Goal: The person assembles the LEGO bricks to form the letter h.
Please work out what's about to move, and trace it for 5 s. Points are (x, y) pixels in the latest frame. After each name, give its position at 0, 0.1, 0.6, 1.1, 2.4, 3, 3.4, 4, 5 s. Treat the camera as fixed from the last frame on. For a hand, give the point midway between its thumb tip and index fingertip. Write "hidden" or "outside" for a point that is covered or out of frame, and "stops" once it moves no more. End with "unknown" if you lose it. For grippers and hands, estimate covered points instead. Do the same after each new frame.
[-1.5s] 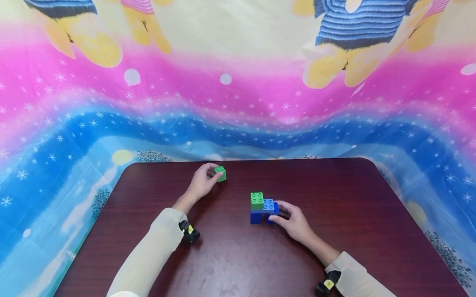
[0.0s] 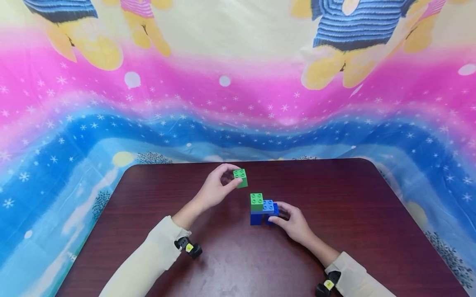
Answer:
small green LEGO brick: (240, 177) (242, 179) (252, 186) (255, 192) stops
left hand: (243, 176) (246, 177) (256, 184) (259, 191) (262, 193) (261, 195) (262, 195) (262, 196) (256, 209)

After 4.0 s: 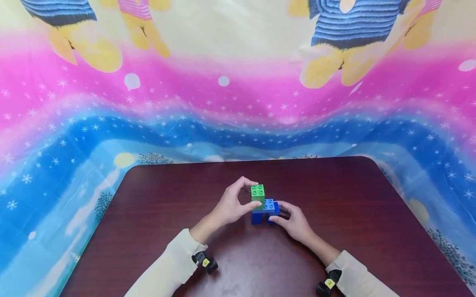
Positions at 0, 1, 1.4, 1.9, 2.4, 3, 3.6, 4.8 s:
small green LEGO brick: (257, 193) (257, 193) (258, 193) (257, 188) (256, 175) (254, 168) (250, 174) (249, 173)
blue and green LEGO assembly: (264, 211) (264, 211) (264, 211) (263, 209) (263, 203) (261, 198) (259, 198) (259, 194)
left hand: (262, 195) (257, 208) (256, 207) (256, 204) (255, 196) (253, 195) (252, 198) (252, 194)
right hand: (272, 211) (273, 213) (277, 209) (277, 206) (276, 202) (275, 200) (274, 200) (273, 195)

